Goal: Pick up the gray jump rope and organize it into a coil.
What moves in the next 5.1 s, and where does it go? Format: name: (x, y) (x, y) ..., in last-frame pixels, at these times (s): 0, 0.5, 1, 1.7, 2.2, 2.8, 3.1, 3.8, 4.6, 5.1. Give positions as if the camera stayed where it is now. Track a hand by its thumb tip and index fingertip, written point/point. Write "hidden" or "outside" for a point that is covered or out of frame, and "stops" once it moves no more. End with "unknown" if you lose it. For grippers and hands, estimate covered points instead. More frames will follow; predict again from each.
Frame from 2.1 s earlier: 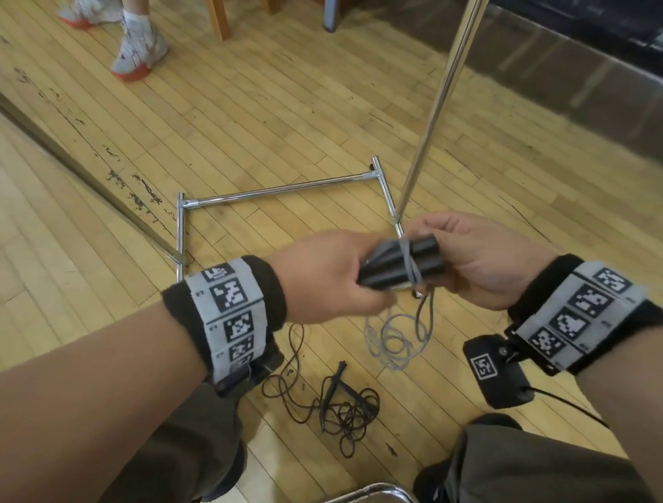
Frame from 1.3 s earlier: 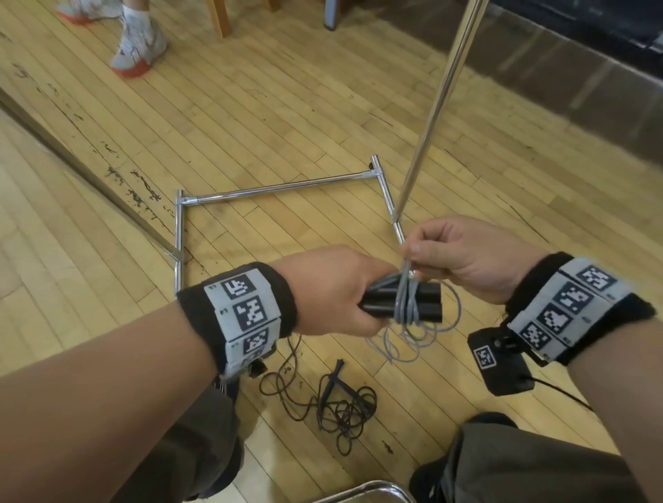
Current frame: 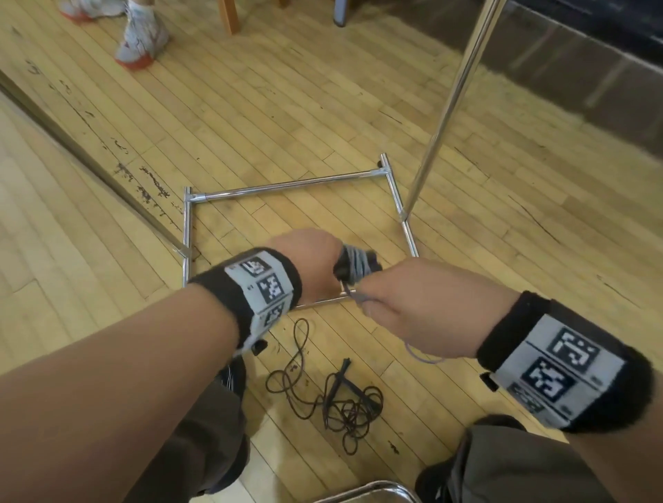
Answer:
gray jump rope with black handles: (355, 265) (391, 308) (387, 221) (372, 232) (400, 341) (360, 227) (364, 239) (362, 280) (381, 262) (357, 249)
left hand: (339, 279)/(334, 277) (377, 306)/(369, 297) (410, 245)/(392, 240) (391, 207)/(385, 234) (389, 365)/(388, 328) (366, 261)/(357, 251) (385, 229)/(371, 242) (356, 292)/(347, 295) (388, 292)/(378, 290) (351, 264)/(343, 267)
right hand: (362, 298)/(369, 312) (378, 278)/(378, 295) (400, 205)/(384, 223) (389, 238)/(387, 260) (387, 327)/(400, 329) (384, 257)/(373, 249) (379, 271)/(380, 299) (369, 274)/(367, 291) (380, 294)/(374, 306) (369, 260)/(378, 271)

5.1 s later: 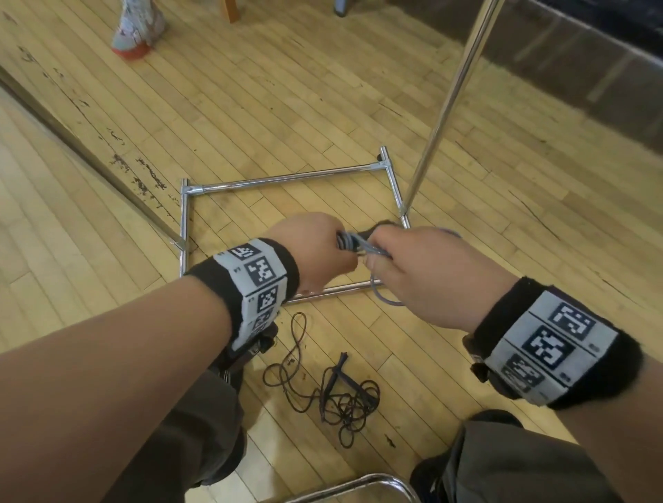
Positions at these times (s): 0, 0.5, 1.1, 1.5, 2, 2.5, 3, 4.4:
gray jump rope with black handles: (354, 242) (356, 218) (344, 211) (370, 324) (350, 214) (307, 189) (349, 222) (352, 263)
left hand: (348, 257)/(340, 260) (372, 255)/(368, 236) (362, 185)/(363, 205) (373, 350)/(365, 338) (360, 233)/(355, 223) (317, 157)/(317, 172) (371, 226)/(362, 236) (400, 230)/(381, 253)
right hand: (366, 253)/(375, 264) (376, 240)/(372, 260) (384, 236)/(383, 257) (372, 287)/(389, 299) (374, 242)/(375, 256) (408, 258)/(397, 268) (360, 254)/(352, 233) (377, 274)/(383, 289)

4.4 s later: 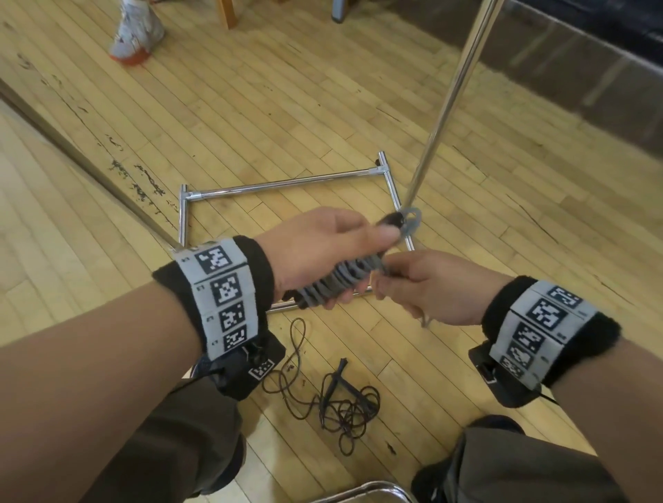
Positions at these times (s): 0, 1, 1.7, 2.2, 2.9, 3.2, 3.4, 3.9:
gray jump rope with black handles: (350, 272) (344, 275) (334, 255) (350, 277) (366, 232) (356, 223) (362, 225) (365, 229)
left hand: (398, 239)/(379, 262) (378, 260)/(378, 257) (358, 221)/(355, 234) (386, 253)/(378, 260) (387, 239)/(385, 242) (378, 224)/(377, 231) (381, 230)/(381, 236) (386, 234)/(385, 239)
right hand: (376, 281)/(382, 297) (386, 261)/(391, 269) (415, 207)/(397, 208) (401, 210)/(397, 207) (421, 213)/(407, 193) (416, 211)/(408, 201) (408, 219)/(402, 211) (406, 223)/(402, 213)

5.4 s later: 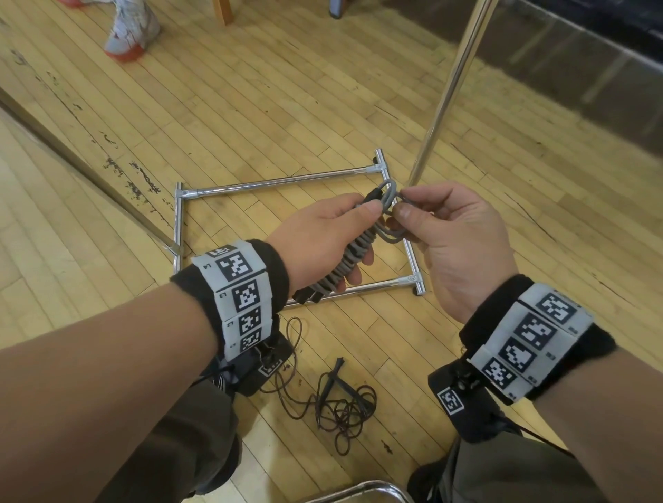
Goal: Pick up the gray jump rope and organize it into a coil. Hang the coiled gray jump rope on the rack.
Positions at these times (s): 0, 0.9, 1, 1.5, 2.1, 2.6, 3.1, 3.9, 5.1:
gray jump rope with black handles: (351, 255) (362, 225) (358, 230) (367, 247) (336, 287) (373, 225) (407, 134) hidden hidden
left hand: (377, 202)/(382, 226) (381, 219)/(367, 246) (380, 227)/(366, 250) (388, 250)/(362, 262) (396, 254)/(371, 250) (413, 236)/(381, 233) outside unknown
right hand: (399, 214)/(404, 198) (406, 215)/(390, 191) (390, 220)/(376, 204) (432, 185)/(418, 195) (383, 214)/(369, 210) (410, 181)/(392, 189) outside unknown

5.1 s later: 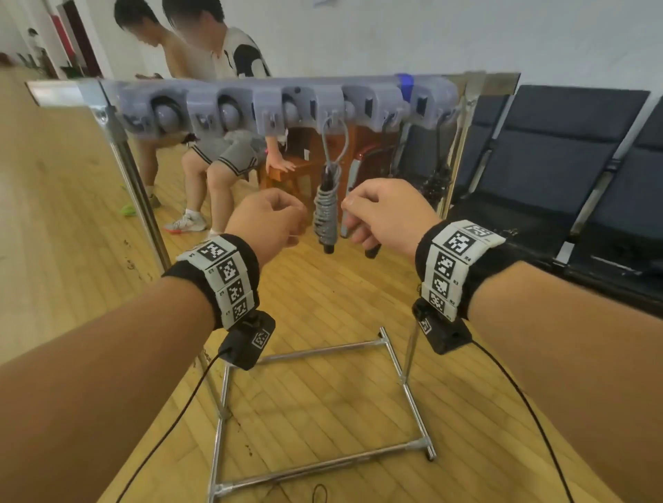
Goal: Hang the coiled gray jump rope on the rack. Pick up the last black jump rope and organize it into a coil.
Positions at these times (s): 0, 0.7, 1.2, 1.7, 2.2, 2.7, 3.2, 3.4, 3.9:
black jump rope: (319, 494) (319, 494) outside (377, 451) outside (422, 482) (411, 463) (405, 440) (405, 426)
left hand: (304, 214)/(305, 214) outside outside outside (410, 468)/(409, 438) (420, 392)/(411, 407) (341, 326)/(352, 322) (387, 386)/(390, 363) (404, 416)/(405, 393)
right hand: (349, 201)/(345, 214) (370, 475)/(373, 483) outside outside (398, 441)/(397, 442) (416, 417)/(403, 406) (413, 440)/(420, 461) (401, 398)/(412, 423) (413, 368)/(407, 384)

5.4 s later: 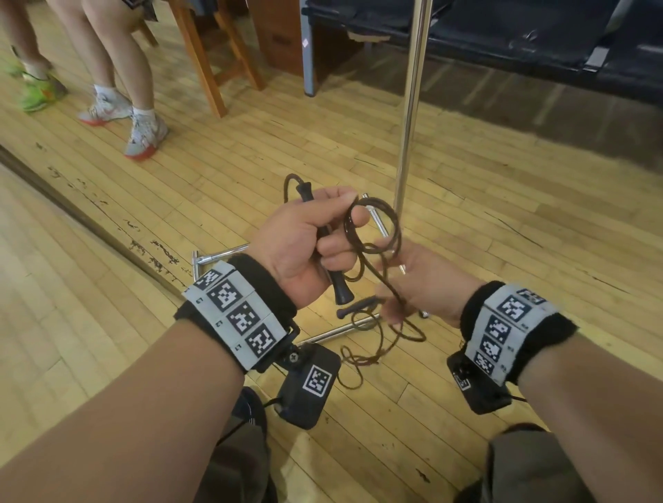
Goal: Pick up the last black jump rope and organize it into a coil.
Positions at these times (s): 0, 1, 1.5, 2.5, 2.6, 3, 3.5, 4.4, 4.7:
black jump rope: (368, 270) (374, 280) (385, 280) (391, 307) (393, 313) (395, 311) (395, 296) (385, 327) (355, 312)
left hand: (350, 201)/(348, 203) (386, 272)/(379, 241) (354, 224)/(350, 245) (396, 219)/(407, 197) (416, 235)/(430, 220) (402, 245)/(409, 248) (247, 178)/(256, 166) (411, 292)/(409, 260) (374, 241)/(377, 249)
right hand: (376, 289)/(371, 262) (407, 206)/(396, 225) (424, 249)/(438, 223) (400, 261)/(399, 283) (405, 255)/(390, 271) (410, 253)/(415, 271) (460, 277)/(481, 306) (410, 271)/(405, 267) (392, 257)/(390, 257)

